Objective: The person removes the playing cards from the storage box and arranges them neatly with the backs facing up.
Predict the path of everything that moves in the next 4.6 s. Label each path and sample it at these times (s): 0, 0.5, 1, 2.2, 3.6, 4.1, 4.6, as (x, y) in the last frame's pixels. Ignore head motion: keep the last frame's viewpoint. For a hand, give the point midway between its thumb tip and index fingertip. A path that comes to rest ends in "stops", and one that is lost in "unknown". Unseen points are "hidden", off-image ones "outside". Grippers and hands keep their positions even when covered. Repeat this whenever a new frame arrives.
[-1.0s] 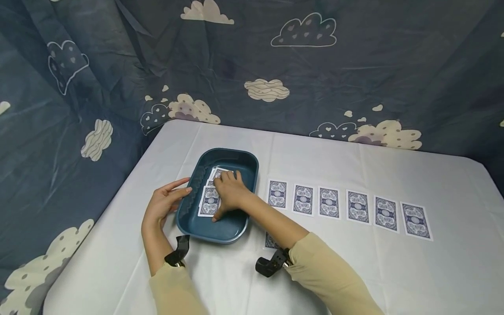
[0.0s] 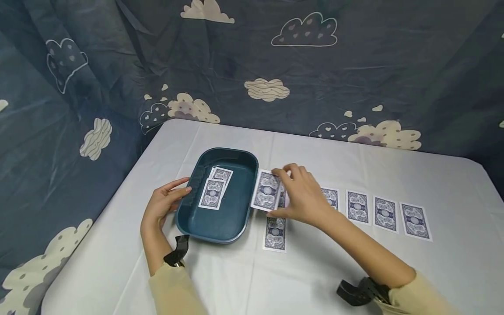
blue-backed playing card: (267, 191) (305, 237) (303, 237) (307, 235) stops
blue-backed playing card: (212, 194) (212, 194) (212, 194) (212, 194) (212, 202) (213, 208) (210, 218)
right hand: (276, 193) (312, 238) (310, 238) (251, 182) (217, 197) (219, 207) (213, 218)

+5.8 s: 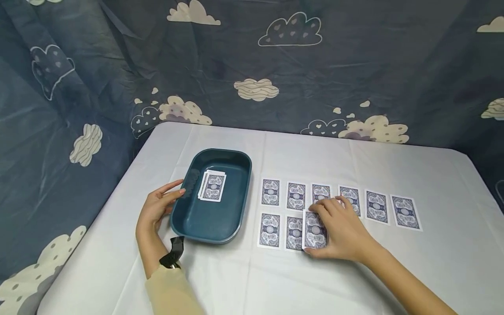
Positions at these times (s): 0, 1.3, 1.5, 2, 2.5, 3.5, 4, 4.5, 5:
blue-backed playing card: (213, 186) (213, 186) (213, 186) (209, 185) (209, 188) (207, 192) (207, 185) (271, 181) (358, 241)
right hand: (313, 227) (245, 189) (216, 192) (218, 188) (221, 191) (220, 191) (218, 184) (283, 182) (364, 243)

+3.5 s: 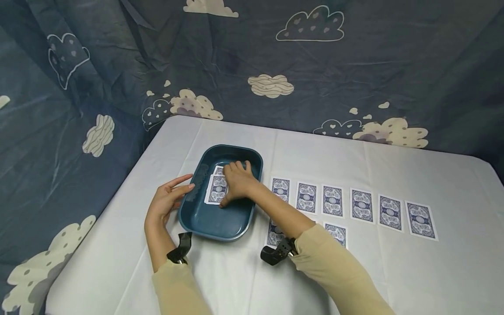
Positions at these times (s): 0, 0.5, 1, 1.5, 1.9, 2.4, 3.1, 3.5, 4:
blue-backed playing card: (218, 190) (217, 182) (283, 181) (370, 248) stops
right hand: (230, 189) (229, 182) (296, 183) (377, 249) (375, 252) (327, 201) (220, 189) (225, 192) (221, 190)

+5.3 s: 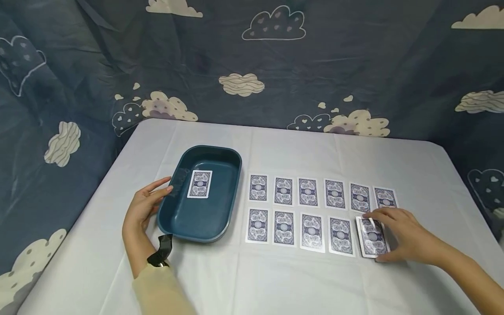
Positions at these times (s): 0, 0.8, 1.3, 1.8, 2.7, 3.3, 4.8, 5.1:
blue-backed playing card: (200, 184) (200, 184) (200, 184) (200, 184) (192, 188) (190, 193) (178, 212) (196, 182)
right hand: (374, 236) (321, 197) (215, 182) (200, 184) (208, 188) (203, 192) (192, 209) (217, 179)

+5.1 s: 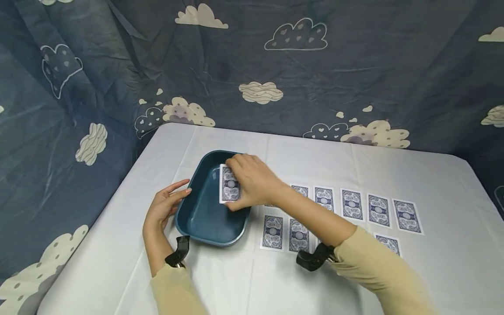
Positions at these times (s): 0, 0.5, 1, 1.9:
blue-backed playing card: (231, 184) (361, 190) (431, 263) (423, 265)
right hand: (235, 183) (360, 192) (423, 262) (418, 264)

